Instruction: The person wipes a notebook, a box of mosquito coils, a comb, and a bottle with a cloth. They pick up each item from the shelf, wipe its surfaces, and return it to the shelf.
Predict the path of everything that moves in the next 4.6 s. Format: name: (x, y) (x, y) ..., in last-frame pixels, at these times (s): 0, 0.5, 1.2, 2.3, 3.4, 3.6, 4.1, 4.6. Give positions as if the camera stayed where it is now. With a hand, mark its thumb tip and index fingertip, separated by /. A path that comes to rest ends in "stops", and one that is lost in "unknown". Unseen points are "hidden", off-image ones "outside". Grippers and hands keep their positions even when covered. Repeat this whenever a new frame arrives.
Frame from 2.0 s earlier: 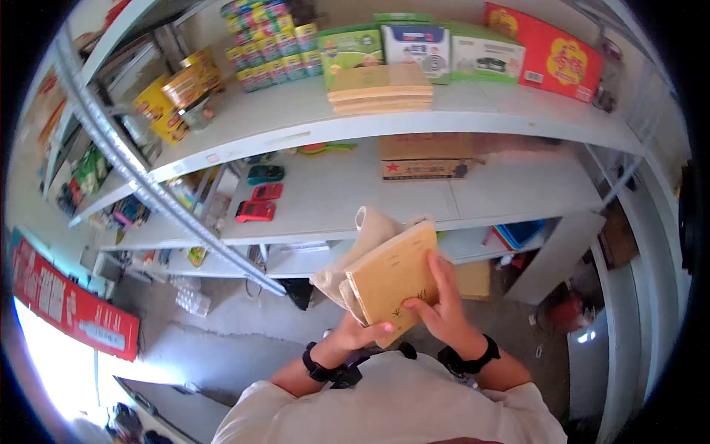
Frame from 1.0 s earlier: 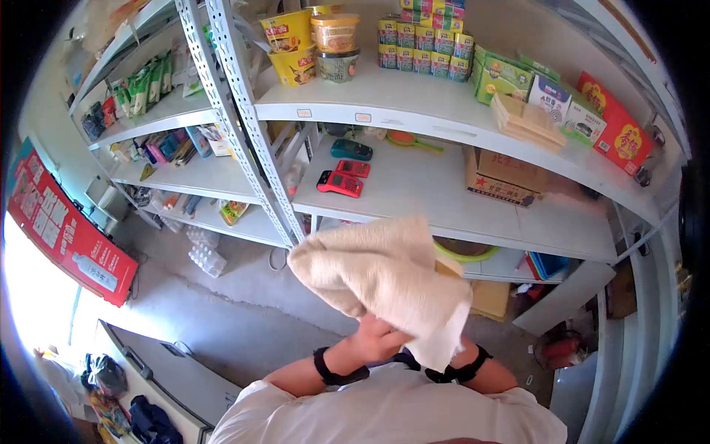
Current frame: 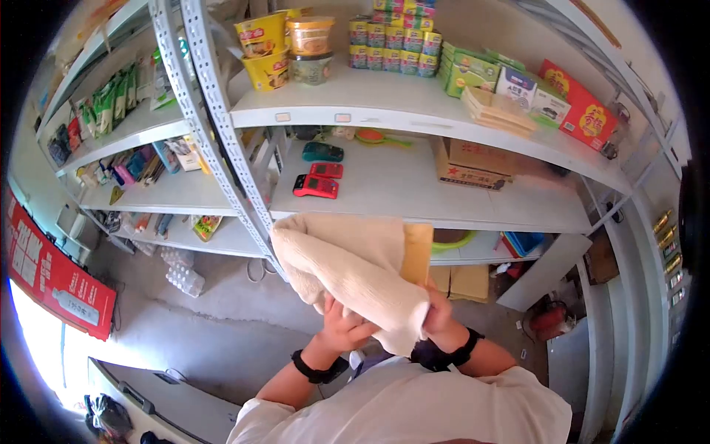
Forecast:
beige cloth: (353, 272) (407, 240) (492, 204) (438, 169) (457, 161) (455, 160) (430, 169) (400, 166)
tan notebook pack: (415, 255) (474, 223) (538, 230) (513, 187) (515, 172) (506, 176) (503, 136) (500, 99)
left hand: (374, 325)/(387, 314) (434, 271)/(422, 248) (505, 229)/(499, 218) (443, 191)/(441, 176) (483, 187)/(469, 172) (480, 185)/(466, 171) (411, 157)/(410, 154) (386, 162)/(385, 156)
right hand: (420, 284)/(401, 261) (501, 233)/(492, 214) (552, 246)/(561, 234) (516, 207)/(510, 190) (539, 198)/(553, 170) (523, 213)/(521, 189) (528, 155)/(525, 139) (517, 120)/(520, 106)

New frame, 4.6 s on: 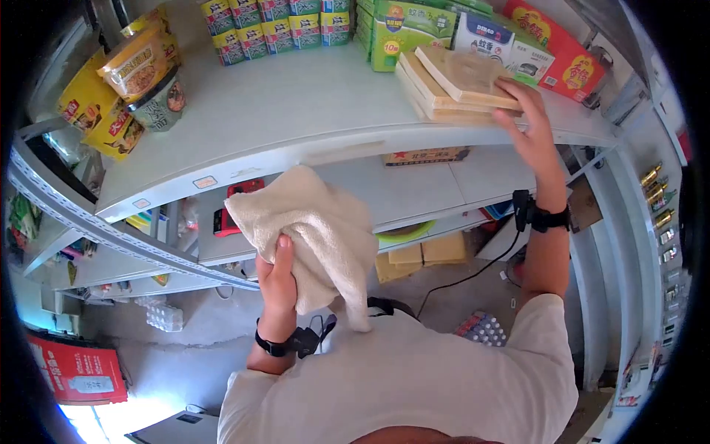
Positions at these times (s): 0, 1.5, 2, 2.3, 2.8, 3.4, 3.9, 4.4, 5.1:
beige cloth: (308, 231) (485, 201) (566, 89) (550, 103) (550, 103) (550, 103) (550, 103) (550, 103) (568, 110)
tan notebook pack: (468, 78) (493, 78) (473, 79) (475, 76) (445, 74) (279, 62) (265, 59) (286, 41) (286, 40)
stack of tan notebooks: (444, 100) (444, 100) (444, 100) (444, 100) (445, 111) (295, 96) (284, 86) (297, 70) (295, 69)
left hand: (283, 239)/(284, 220) (487, 200)/(503, 179) (446, 92)/(417, 59) (446, 114)/(409, 66) (424, 138)/(387, 99) (243, 130)/(218, 116) (226, 161)/(223, 144) (226, 162)/(227, 141) (228, 151)/(231, 134)
right hand: (499, 112)/(503, 85) (492, 228)/(490, 176) (583, 118)/(593, 100) (550, 115)/(558, 92) (483, 129)/(503, 87) (351, 103)/(355, 54) (260, 148)/(254, 111) (264, 119)/(280, 76) (537, 115)/(548, 95)

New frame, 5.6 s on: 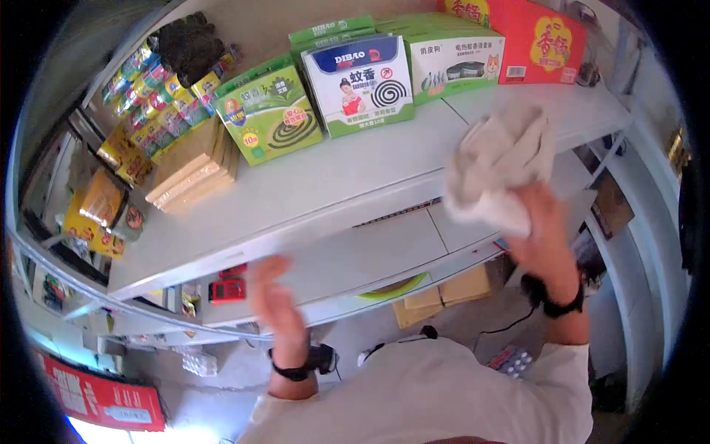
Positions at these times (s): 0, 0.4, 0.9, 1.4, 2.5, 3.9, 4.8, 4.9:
beige cloth: (501, 166) (423, 302) (315, 336) (262, 341) (355, 413) (441, 322) (460, 392) (431, 390)
white and blue mosquito coil box: (358, 85) (358, 85) (358, 83) (364, 85) (436, 110) (440, 382) (474, 377) (450, 388)
left hand: (281, 288)/(283, 265) (427, 312)/(402, 260) (308, 333)/(287, 301) (264, 339)/(244, 313) (351, 408)/(328, 384) (425, 356)/(457, 345) (469, 408)/(466, 403) (457, 382)/(433, 361)
right hand: (501, 232)/(506, 190) (466, 307)/(436, 284) (399, 81)/(370, 38) (374, 71)/(369, 41) (470, 118)/(475, 79) (453, 429)/(451, 404) outside/(506, 371) outside/(492, 385)

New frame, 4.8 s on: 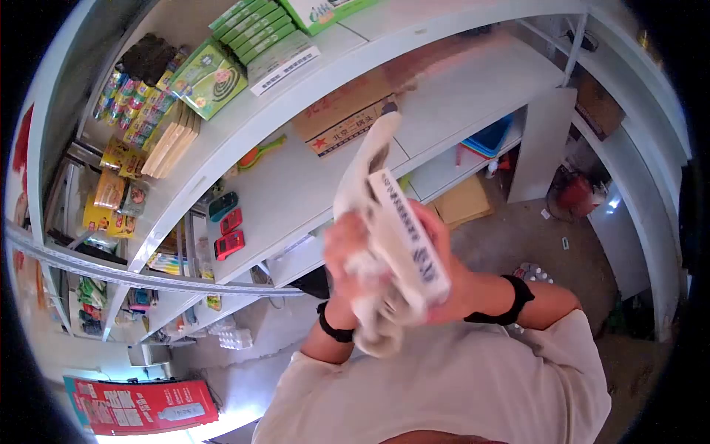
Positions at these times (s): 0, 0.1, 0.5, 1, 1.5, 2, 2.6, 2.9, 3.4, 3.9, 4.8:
beige cloth: (366, 239) (330, 233) (270, 229) (212, 255) (262, 198) (284, 200) (241, 261) (224, 271) (212, 270) (209, 246) (246, 236)
white and blue mosquito coil box: (408, 242) (381, 254) (336, 231) (267, 227) (296, 208) (345, 167) (262, 193) (247, 213) (234, 215) (238, 189) (263, 34)
white and blue mosquito coil box: (282, 63) (282, 63) (282, 63) (282, 63) (282, 63) (282, 63) (273, 60) (270, 63) (261, 29) (188, 70) hidden
left hand: (401, 273)/(373, 249) (366, 231)/(326, 202) (289, 237)/(275, 206) (238, 264)/(204, 229) (271, 208)/(265, 185) (314, 206)/(294, 172) (218, 233)/(222, 216) (204, 252)/(210, 236) (192, 253)/(201, 236) (191, 227)/(199, 209) (242, 239)/(235, 230)
right hand: (401, 326)/(410, 210) (376, 325)/(380, 215) (317, 256)/(310, 220) (257, 193)/(260, 196) (275, 164)/(283, 161) (345, 122)/(344, 106) (273, 68)/(256, 53) (276, 75)/(260, 62) (246, 17)/(232, 11) (206, 91)/(192, 72) (268, 10)/(254, 1)

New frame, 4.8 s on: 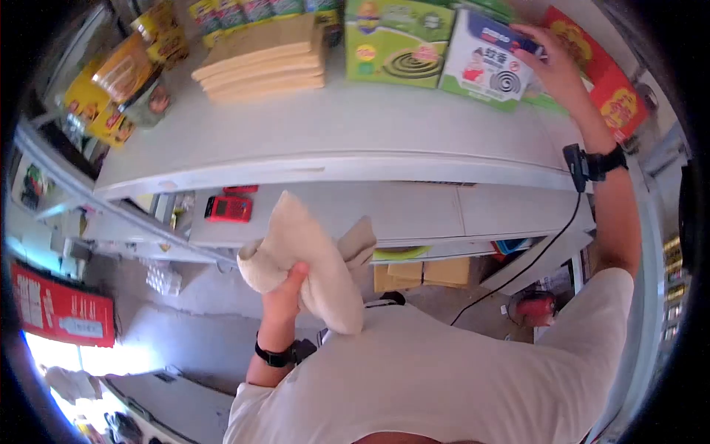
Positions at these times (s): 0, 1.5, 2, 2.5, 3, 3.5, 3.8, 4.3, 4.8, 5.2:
beige cloth: (308, 261) (225, 159) (464, 144) (509, 162) (613, 174) (582, 175) (618, 170) (592, 174) (637, 181) (627, 184)
left hand: (305, 264)/(289, 240) (175, 166)/(180, 148) (168, 168)/(176, 148) (440, 169)/(438, 144) (490, 170)/(478, 144) (480, 168)/(473, 144) (473, 167)/(472, 142) (567, 205)/(577, 178) (592, 177)/(589, 167) (607, 177)/(605, 169)
right hand: (519, 50)/(514, 25) (239, 178)/(206, 140) (468, 151)/(478, 128) (497, 177)/(508, 152) (602, 166)/(613, 159) (573, 178)/(585, 159) (610, 159)/(619, 160) (583, 177)/(593, 164) (631, 174)/(635, 172) (622, 185)/(629, 173)

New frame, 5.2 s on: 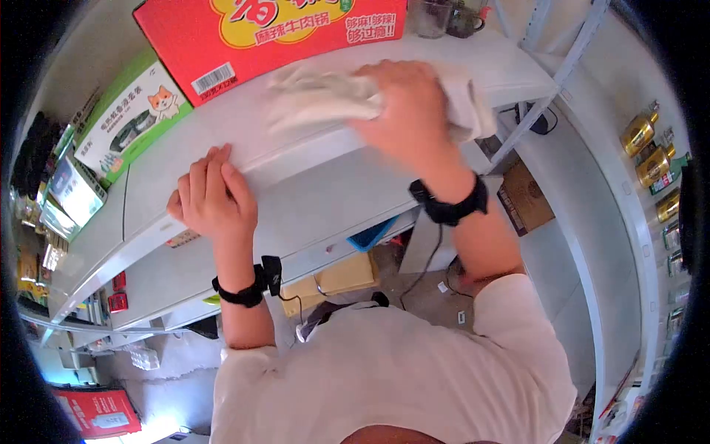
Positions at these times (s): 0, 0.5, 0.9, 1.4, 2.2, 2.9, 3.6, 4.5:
beige cloth: (372, 100) (508, 49) (455, 78) (529, 58) (308, 106) (95, 271) (97, 258) (71, 288)
left hand: (226, 161)/(228, 146) (222, 162)/(223, 147) (225, 165)/(223, 146) (229, 171)/(223, 148) (99, 266)/(89, 252) (106, 292)/(91, 275) (85, 292)/(74, 281) (65, 315)/(55, 307)
right hand: (351, 113)/(356, 75) (492, 45)/(512, 53) (446, 85)/(464, 70) (518, 51)/(537, 61) (293, 115)/(319, 84) (98, 274)/(88, 262) (102, 264)/(92, 251) (74, 292)/(66, 281)

